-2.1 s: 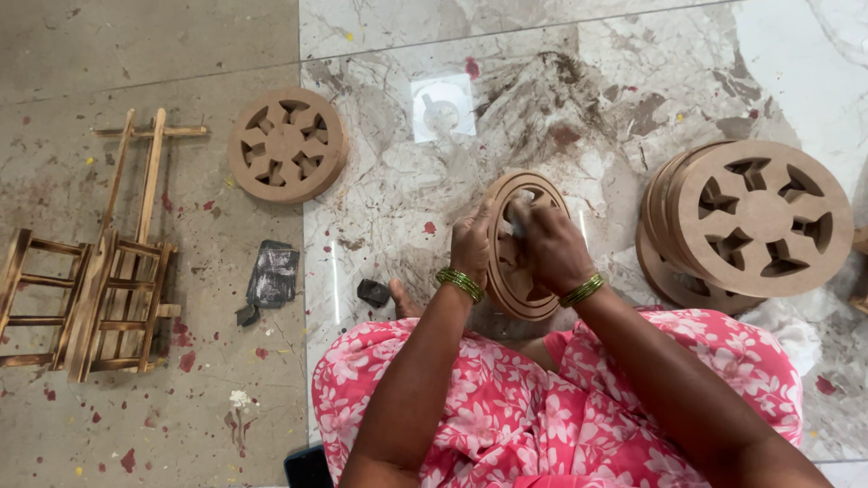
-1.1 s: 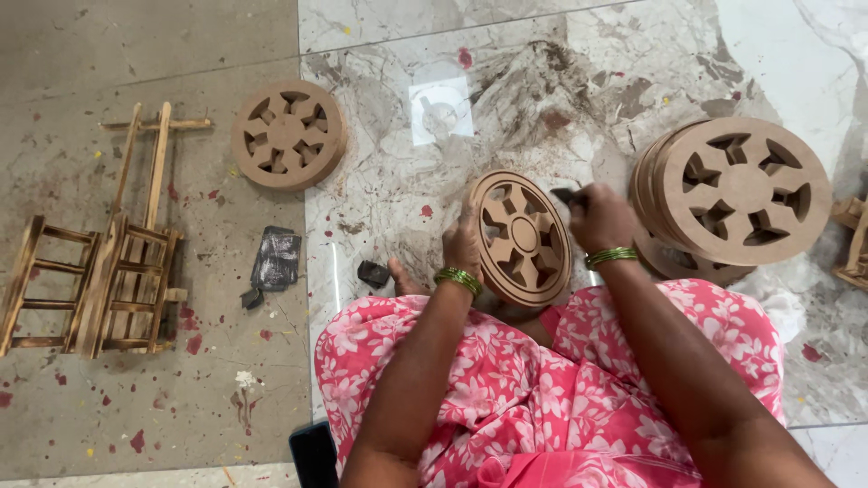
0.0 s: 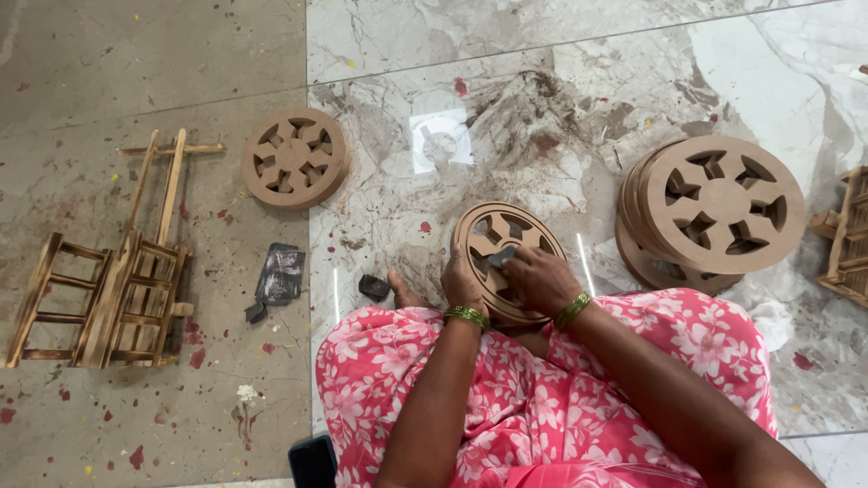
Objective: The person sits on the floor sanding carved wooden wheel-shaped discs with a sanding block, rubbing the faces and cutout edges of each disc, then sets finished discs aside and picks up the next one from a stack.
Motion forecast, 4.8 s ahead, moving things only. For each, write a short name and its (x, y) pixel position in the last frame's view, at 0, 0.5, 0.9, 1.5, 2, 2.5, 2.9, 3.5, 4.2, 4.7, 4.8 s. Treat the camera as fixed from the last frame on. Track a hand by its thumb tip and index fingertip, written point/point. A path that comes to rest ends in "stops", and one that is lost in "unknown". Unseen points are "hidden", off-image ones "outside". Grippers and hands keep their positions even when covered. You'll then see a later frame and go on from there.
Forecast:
small dark sanding block: (503, 256) (510, 254) (512, 255) (507, 256) (526, 246) (512, 252) (514, 254) (524, 235) (516, 254) (530, 233) (532, 228)
left hand: (454, 242)/(469, 232) (459, 244)/(474, 235) (462, 245)/(480, 239) (465, 245)/(486, 248) (465, 241)/(480, 233) (468, 240)/(485, 238) (465, 241)/(484, 239) (464, 241)/(481, 239) (465, 239)/(481, 229) (471, 236)/(489, 234) (470, 236)/(488, 233)
right hand: (507, 273)/(511, 268) (509, 267)/(513, 264) (511, 265)/(517, 268) (508, 269)/(517, 269) (539, 254)/(527, 247) (517, 271)/(518, 255) (521, 274)/(519, 257) (530, 265)/(529, 252) (523, 278)/(521, 256) (538, 272)/(535, 252) (542, 265)/(537, 248)

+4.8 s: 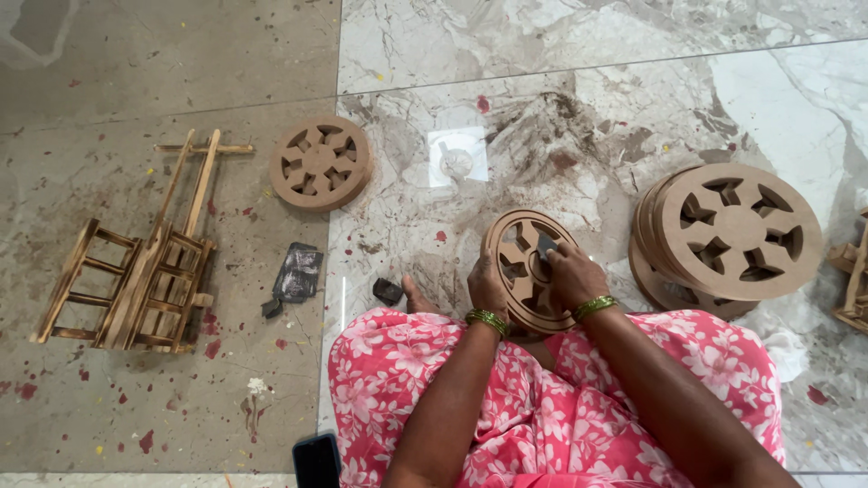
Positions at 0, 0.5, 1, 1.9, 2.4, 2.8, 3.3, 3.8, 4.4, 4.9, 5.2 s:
small dark sanding block: (545, 245) (537, 261) (549, 241) (552, 225) (551, 226) (561, 227) (544, 229) (543, 228) (588, 260) (520, 266) (522, 264)
right hand: (553, 283)/(549, 265) (540, 287)/(541, 269) (569, 247)/(557, 233) (561, 225)/(548, 211) (563, 233)/(547, 216) (576, 225)/(553, 218) (564, 228)/(544, 221) (568, 234)/(550, 222) (594, 258)/(587, 251) (520, 287)/(521, 260) (528, 288)/(529, 260)

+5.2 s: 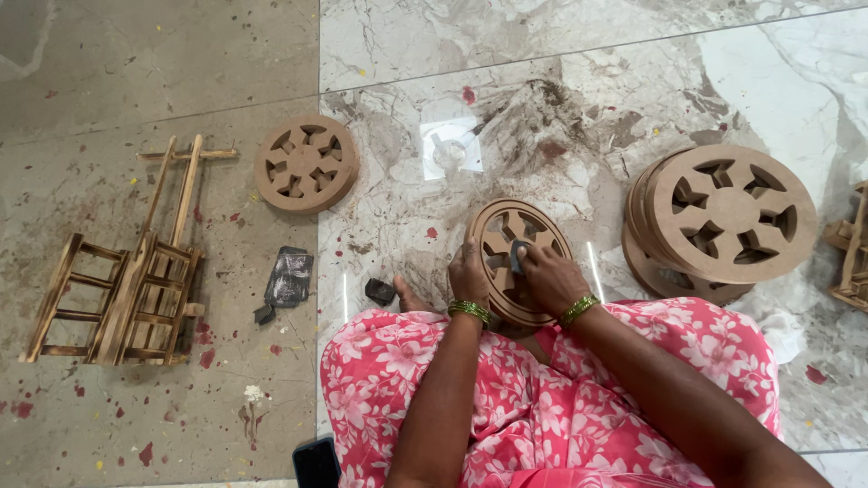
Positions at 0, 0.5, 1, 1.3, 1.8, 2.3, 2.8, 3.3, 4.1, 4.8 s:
carved wooden wheel with grooved rim: (521, 263) (521, 262) (523, 263) (524, 263) (522, 263) (499, 242) (512, 251) stops
small dark sanding block: (517, 256) (515, 265) (515, 263) (520, 256) (516, 263) (536, 232) (502, 273) (508, 260) (505, 266) (498, 281)
left hand: (467, 238)/(484, 236) (469, 237)/(484, 237) (471, 237)/(486, 238) (474, 237)/(488, 236) (469, 236)/(487, 247) (447, 234)/(466, 238) (457, 237)/(475, 231) stops
right hand: (524, 280)/(523, 251) (521, 278)/(522, 255) (522, 283)/(522, 256) (527, 278)/(526, 252) (526, 279)/(523, 255) (549, 247)/(540, 227) (509, 294)/(504, 265) (514, 282)/(509, 254) (507, 291)/(511, 263) (513, 303)/(505, 272)

